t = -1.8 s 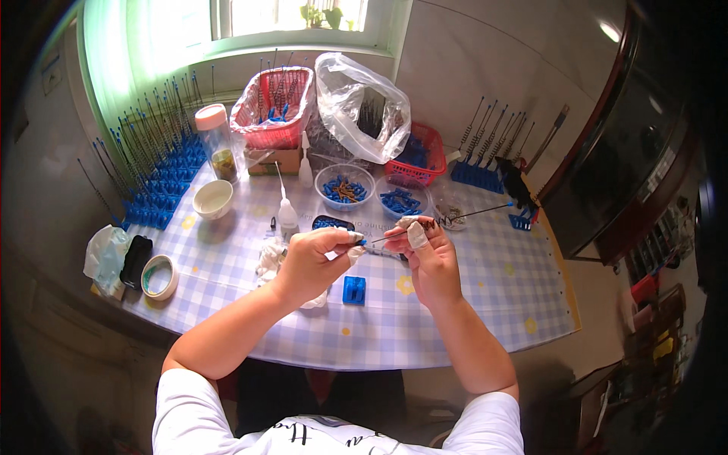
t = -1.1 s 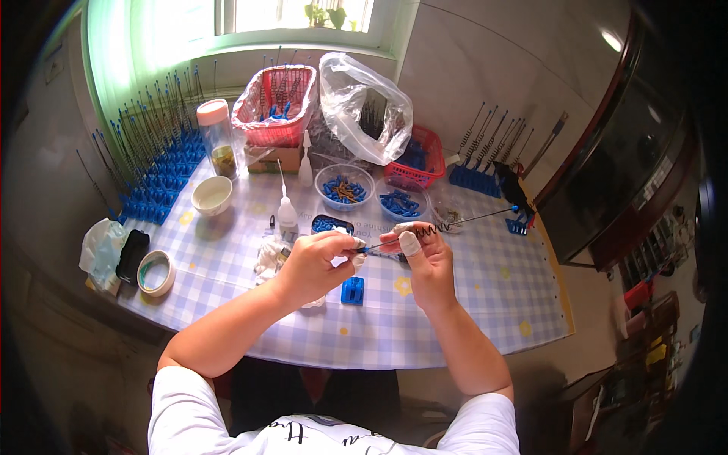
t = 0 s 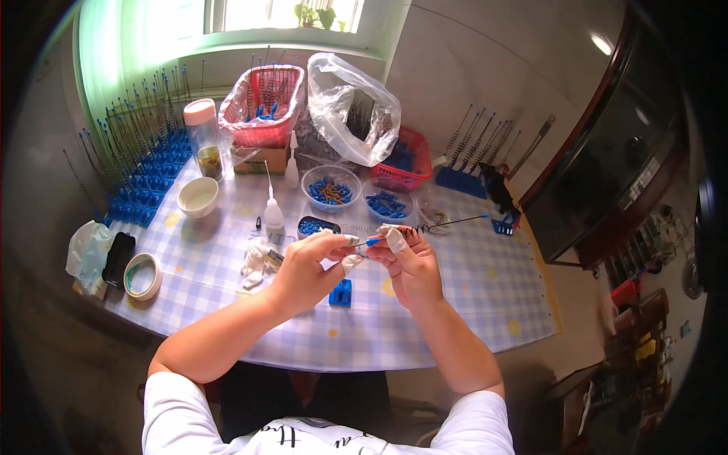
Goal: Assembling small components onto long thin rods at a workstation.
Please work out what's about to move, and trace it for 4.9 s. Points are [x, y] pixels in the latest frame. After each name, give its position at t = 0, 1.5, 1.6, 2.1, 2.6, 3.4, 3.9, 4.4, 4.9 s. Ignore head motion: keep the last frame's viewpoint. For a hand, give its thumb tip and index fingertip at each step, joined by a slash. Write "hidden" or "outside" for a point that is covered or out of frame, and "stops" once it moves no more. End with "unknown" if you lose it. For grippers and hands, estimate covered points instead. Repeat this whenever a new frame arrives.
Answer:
thin coiled metal rod with blue tip: [421, 229] [414, 234] [413, 233] [450, 218] [449, 217] [431, 224] stops
small blue plastic sleeve: [372, 242] [360, 253] [361, 254] [401, 237] [405, 241] [391, 249] [388, 252] [385, 259] [385, 261]
blue plastic clip base: [340, 293] [340, 293] [340, 293] [340, 293] [342, 292] [359, 276] [360, 286] [360, 286] [355, 282]
left hand: [349, 261]/[353, 241] [354, 257]/[356, 262] [354, 257]/[356, 263] [337, 264]/[346, 246] [328, 296]/[340, 280] [362, 266]/[365, 267] [367, 276]/[367, 278] [361, 282]/[364, 278] [361, 287]/[362, 281]
right hand: [394, 233]/[385, 232] [370, 252]/[373, 241] [370, 252]/[373, 241] [406, 232]/[411, 224] [411, 234]/[414, 226] [399, 244]/[401, 232] [398, 245]/[398, 236] [393, 254]/[393, 241] unknown

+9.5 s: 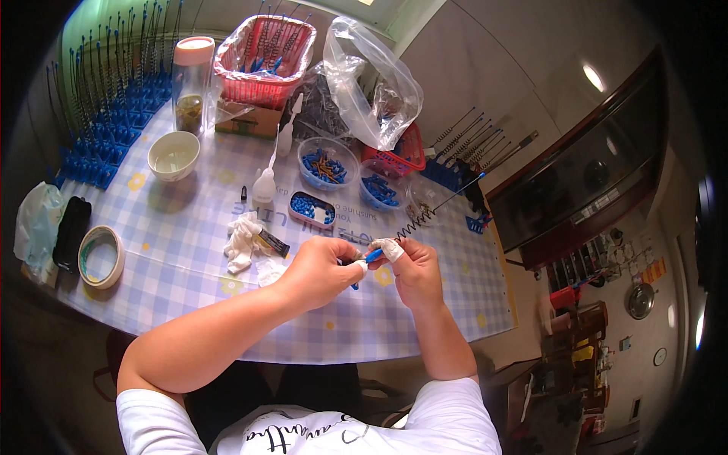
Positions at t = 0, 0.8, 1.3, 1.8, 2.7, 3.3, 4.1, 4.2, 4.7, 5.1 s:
thin coiled metal rod with blue tip: [424, 217] [432, 222] [432, 221] [432, 216] [430, 217] [437, 224] [458, 245] [459, 249] [459, 247] [450, 227]
small blue plastic sleeve: [378, 253] [376, 255] [381, 252] [381, 251] [381, 253] [382, 254] [392, 260] [392, 262] [393, 262] [389, 254]

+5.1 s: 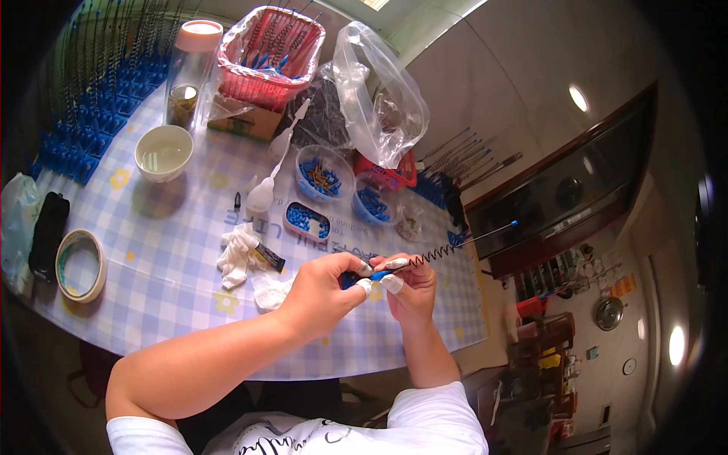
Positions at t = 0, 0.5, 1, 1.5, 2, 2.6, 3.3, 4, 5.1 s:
thin coiled metal rod with blue tip: [446, 250] [445, 251] [441, 240] [440, 238] [441, 240] [445, 245] [446, 248] [441, 241] [435, 230]
blue plastic clip base: [351, 280] [352, 283] [357, 296] [358, 299] [359, 300] [354, 281] [353, 277] [352, 283] [356, 289]
right hand: [385, 284]/[395, 267] [379, 287]/[392, 268] [381, 286]/[395, 267] [384, 285]/[383, 271] [387, 288]/[386, 272] [382, 280]/[383, 270] [382, 282]/[383, 268] [375, 280]/[376, 271] [397, 273]/[387, 256]

